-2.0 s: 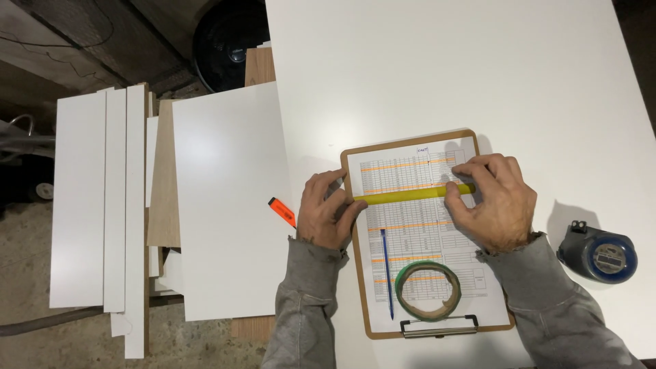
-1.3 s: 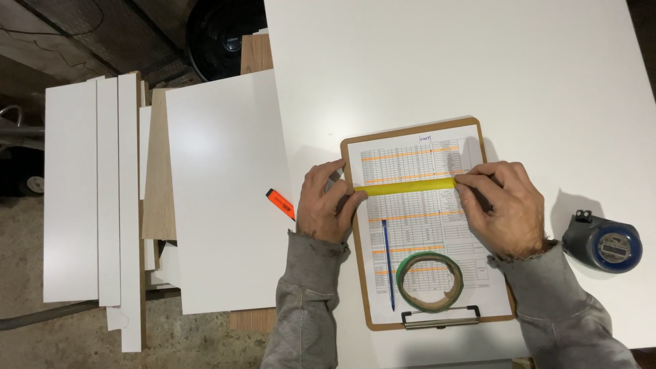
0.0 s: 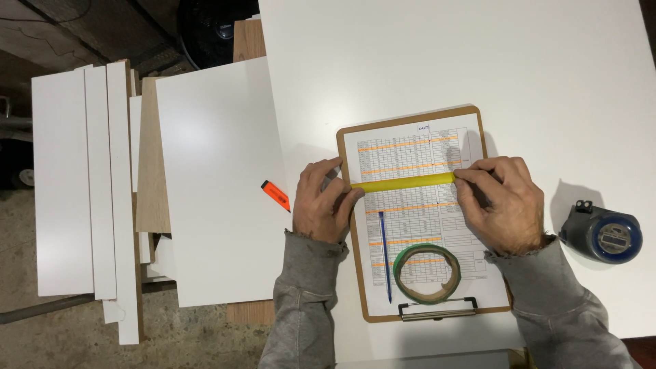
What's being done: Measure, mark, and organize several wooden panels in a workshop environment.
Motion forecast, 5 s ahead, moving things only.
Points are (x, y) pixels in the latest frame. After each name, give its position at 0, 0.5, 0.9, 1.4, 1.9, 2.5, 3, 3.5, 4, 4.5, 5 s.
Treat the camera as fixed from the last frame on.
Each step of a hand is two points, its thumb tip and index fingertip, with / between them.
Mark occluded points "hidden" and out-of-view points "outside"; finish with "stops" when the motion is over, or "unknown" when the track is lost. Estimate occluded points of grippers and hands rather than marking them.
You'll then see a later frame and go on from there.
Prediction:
blue and grey tape measure: (605, 235) (605, 235) (605, 235) (605, 235) (605, 235) (605, 235) (605, 235) (605, 235) (581, 354) outside (629, 264)
left hand: (360, 191)/(349, 187) (361, 192)/(347, 190) (361, 192)/(347, 191) (361, 192)/(345, 195) (360, 194)/(346, 193) (360, 193)/(345, 194) (359, 193)/(345, 191) (339, 199)/(329, 198) outside/(565, 314) (284, 21)/outside (320, 135)/(322, 116)
right hand: (462, 184)/(464, 175) (462, 185)/(464, 176) (463, 185)/(465, 176) (463, 187)/(464, 177) (463, 186)/(464, 177) (463, 186)/(464, 176) (463, 186)/(464, 175) (555, 217)/(599, 192) (546, 343)/(577, 294) outside/(593, 340) (654, 228)/(611, 230)

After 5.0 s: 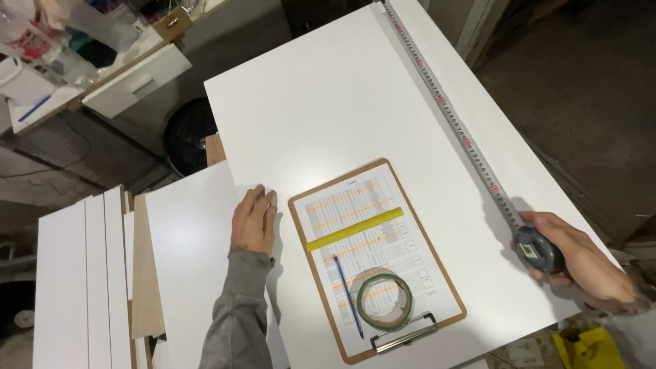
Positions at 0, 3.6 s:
blue and grey tape measure: (538, 250) (626, 368)
left hand: (272, 208)/(271, 193) (228, 214)/(228, 198)
right hand: (538, 216)/(520, 226) (597, 357)/(608, 350)

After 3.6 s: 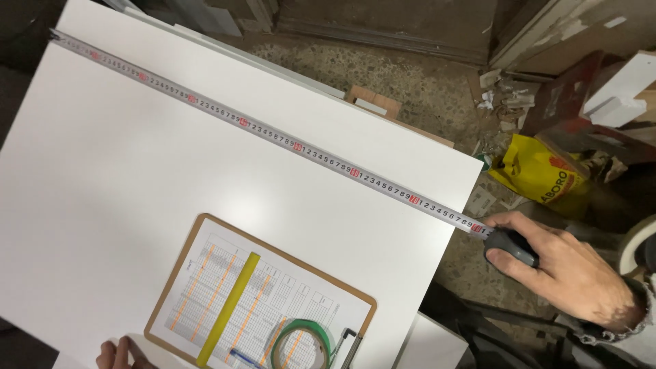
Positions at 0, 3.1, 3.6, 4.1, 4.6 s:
blue and grey tape measure: (510, 248) (402, 265) (571, 44) (569, 34) (570, 33)
left hand: (136, 350)/(123, 337) outside outside outside outside

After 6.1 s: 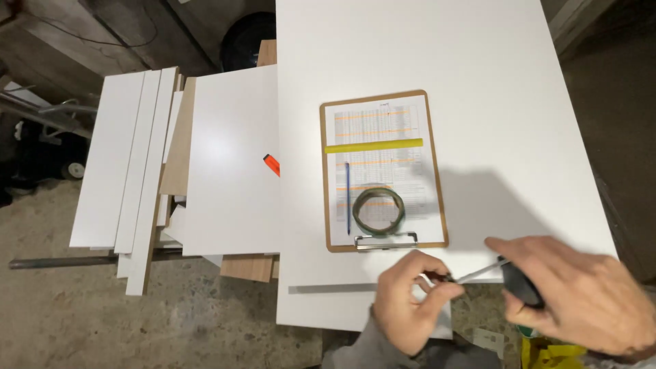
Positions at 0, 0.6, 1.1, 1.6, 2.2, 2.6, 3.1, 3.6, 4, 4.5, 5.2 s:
blue and grey tape measure: (522, 284) (488, 206) (500, 203) stops
green masking tape roll: (378, 210) (378, 210) (378, 210) (374, 211) (328, 265) (345, 261) (347, 260) (349, 255) (339, 247) (339, 243) (345, 259)
left hand: (455, 287)/(444, 277) (243, 208)/(243, 197) (266, 179)/(268, 161) (253, 234)/(257, 218) (311, 244)/(317, 247) (312, 249)/(314, 231) (320, 260)/(317, 235) (309, 251)/(306, 222) (309, 249)/(309, 224) (322, 257)/(306, 213) (322, 283)/(315, 255)
right hand: (505, 288)/(497, 238) (497, 210)/(527, 168) (394, 256)/(411, 236) (362, 235)/(367, 225) (345, 299)/(353, 266) (375, 279)/(375, 254) (375, 276)/(377, 246) (377, 272)/(382, 247) (359, 263)/(368, 230) (360, 257)/(365, 228) (353, 262)/(361, 230)

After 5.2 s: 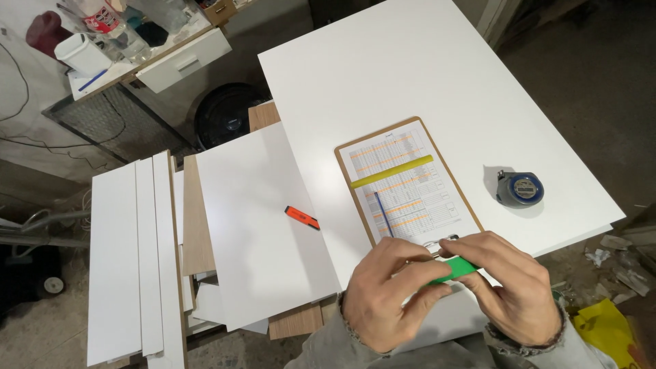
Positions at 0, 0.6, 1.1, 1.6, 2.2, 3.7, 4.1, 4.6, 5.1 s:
green masking tape roll: (448, 270) (447, 282) (450, 258) (451, 249) (451, 247) (448, 243) (449, 241) (447, 239) (444, 238)
left hand: (450, 293)/(441, 269) (442, 300)/(441, 284) (434, 281)/(424, 261) (438, 273)/(425, 256) (446, 270)/(436, 264) (431, 252)/(426, 247) (435, 254)/(416, 242) (428, 251)/(416, 235) (418, 250)/(411, 240)
right hand: (452, 270)/(452, 240) (449, 279)/(443, 252) (440, 284)/(449, 259) (434, 277)/(443, 258) (432, 276)/(447, 251) (433, 267)/(445, 239) (435, 264)/(448, 238) (433, 265)/(443, 233) (429, 266)/(438, 230)

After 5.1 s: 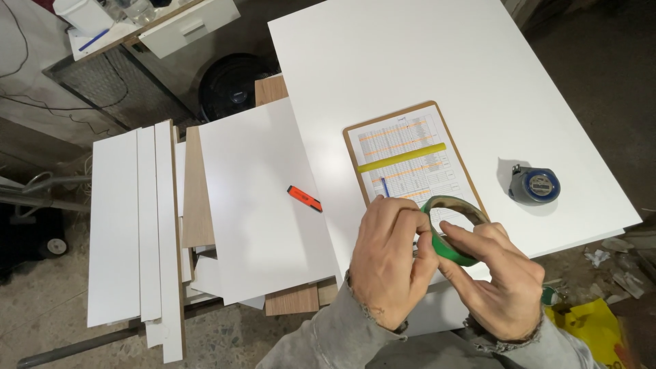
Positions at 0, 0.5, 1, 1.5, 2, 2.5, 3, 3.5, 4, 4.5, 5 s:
green masking tape roll: (455, 231) (456, 224) (440, 228) (398, 239) (390, 251) (402, 245) (412, 250) (436, 234) (466, 240) (482, 237) (491, 225)
left hand: (427, 241)/(421, 230) (425, 233)/(421, 220) (334, 234)/(348, 241) (268, 260)/(275, 230) (367, 271)/(357, 261) (376, 266)/(367, 259) (383, 251)/(374, 246) (376, 239)/(366, 237) (383, 245)/(375, 250) (412, 250)/(407, 255) (424, 250)/(418, 261)
right hand: (436, 258)/(450, 222) (443, 249)/(485, 184) (433, 251)/(464, 186) (398, 260)/(413, 194) (395, 274)/(410, 212) (402, 273)/(414, 205) (407, 277)/(419, 209) (430, 250)/(434, 247) (454, 250)/(462, 250) (481, 245)/(487, 247) (485, 235)/(491, 239)

